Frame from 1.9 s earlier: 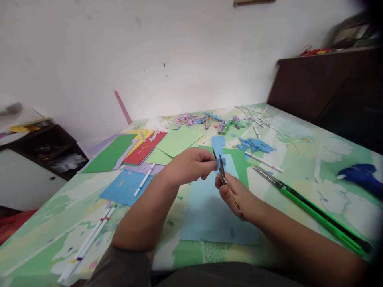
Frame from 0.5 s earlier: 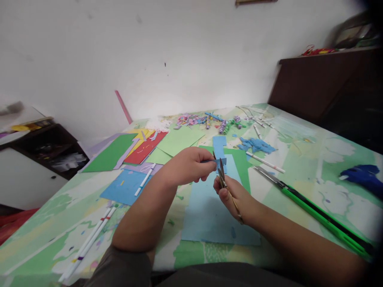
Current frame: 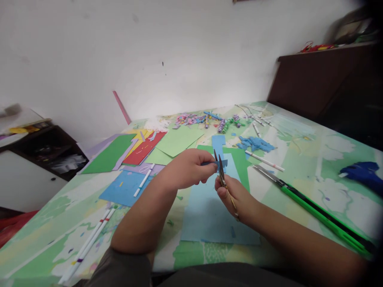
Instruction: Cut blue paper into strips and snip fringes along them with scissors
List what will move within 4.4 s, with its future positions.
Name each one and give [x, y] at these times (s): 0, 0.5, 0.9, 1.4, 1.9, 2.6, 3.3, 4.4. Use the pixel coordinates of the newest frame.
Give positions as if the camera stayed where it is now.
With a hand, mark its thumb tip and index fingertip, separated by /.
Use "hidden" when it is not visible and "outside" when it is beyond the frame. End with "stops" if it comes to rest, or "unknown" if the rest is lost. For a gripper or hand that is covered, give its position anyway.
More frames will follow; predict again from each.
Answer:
gold-handled scissors: [223, 179] [225, 176] [234, 170] [230, 172] [230, 174] stops
narrow blue paper strip: [220, 164] [218, 162] [223, 152] [220, 155] [218, 155] [221, 158] stops
left hand: [214, 168]/[214, 176] [218, 164]/[216, 168] [219, 149]/[217, 150] [224, 151]/[221, 170] [223, 153]/[222, 171] [225, 156]/[223, 172] [225, 156]/[223, 172] [223, 157]/[221, 176]
right hand: [219, 189]/[220, 193] [222, 185]/[221, 191] [230, 175]/[225, 183] [227, 179]/[223, 183] [227, 182]/[221, 182] [227, 184]/[223, 187] stops

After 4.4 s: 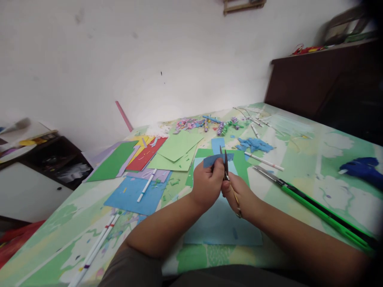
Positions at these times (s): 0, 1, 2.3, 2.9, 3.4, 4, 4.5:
gold-handled scissors: [227, 176] [227, 178] [223, 175] [241, 173] [244, 178] stops
narrow blue paper strip: [218, 159] [217, 158] [214, 159] [231, 165] [235, 170] stops
left hand: [219, 159]/[219, 178] [219, 160]/[220, 179] [212, 162]/[208, 169] [228, 173]/[232, 179] [233, 176]/[236, 182] stops
right hand: [222, 183]/[221, 188] [220, 185]/[219, 188] [215, 183]/[224, 187] [237, 186]/[247, 184] [239, 191]/[249, 187] [237, 193]/[245, 188] [238, 189]/[248, 186]

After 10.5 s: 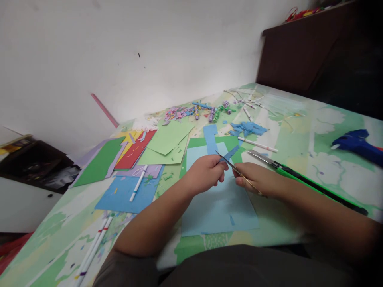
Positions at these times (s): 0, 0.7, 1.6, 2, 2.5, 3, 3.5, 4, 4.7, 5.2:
narrow blue paper strip: [229, 155] [229, 153] [234, 156] [234, 156] [236, 156] [235, 155] [238, 158] [239, 159] [238, 156] [240, 165]
left hand: [226, 165]/[227, 173] [223, 166]/[226, 169] [227, 165]/[229, 170] [227, 166]/[230, 172] [227, 167]/[230, 171] [229, 164]/[231, 172] [230, 168]/[232, 173] [231, 169]/[230, 176] [231, 166]/[226, 180] [233, 171]/[232, 178]
right hand: [231, 180]/[238, 181] [230, 177]/[241, 178] [232, 184]/[239, 180] [229, 184]/[240, 179] [230, 182]/[241, 179] [232, 183]/[237, 179] [231, 184]/[240, 180] [235, 188]/[242, 179] [233, 185]/[237, 179] [232, 185]/[239, 180]

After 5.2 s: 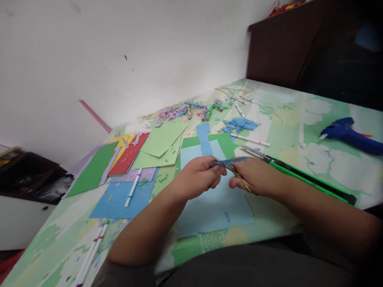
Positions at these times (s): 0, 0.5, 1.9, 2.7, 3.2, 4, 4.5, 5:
narrow blue paper strip: [230, 162] [224, 150] [228, 153] [229, 156] [229, 156] [229, 155] [232, 157] [225, 151]
left hand: [223, 168]/[223, 176] [217, 161]/[218, 172] [219, 165]/[221, 173] [219, 167]/[220, 179] [223, 166]/[222, 174] [221, 167]/[223, 176] [220, 171]/[222, 179] [218, 164]/[219, 171]

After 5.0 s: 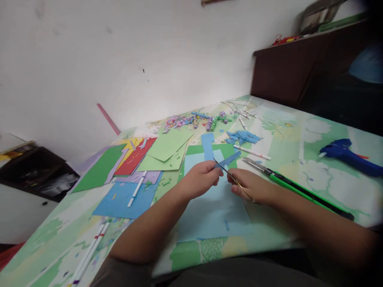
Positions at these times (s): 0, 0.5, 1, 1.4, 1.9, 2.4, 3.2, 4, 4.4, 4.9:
narrow blue paper strip: [229, 160] [232, 162] [227, 153] [233, 161] [235, 161] [232, 161] [234, 156] [238, 163] [237, 162] [236, 160]
left hand: [221, 171]/[221, 178] [221, 173]/[221, 180] [219, 165]/[220, 172] [222, 171]/[221, 180] [227, 169]/[224, 178] [220, 171]/[222, 179] [219, 167]/[219, 176] [219, 172]/[212, 179] [219, 172]/[217, 180] [220, 172]/[219, 177]
right hand: [228, 188]/[231, 186] [232, 188]/[232, 189] [233, 187]/[232, 186] [233, 189]/[232, 190] [232, 190]/[234, 188] [229, 190]/[231, 189] [234, 187]/[234, 186] [237, 192]/[234, 195] [235, 190]/[234, 194] [232, 191]/[231, 189]

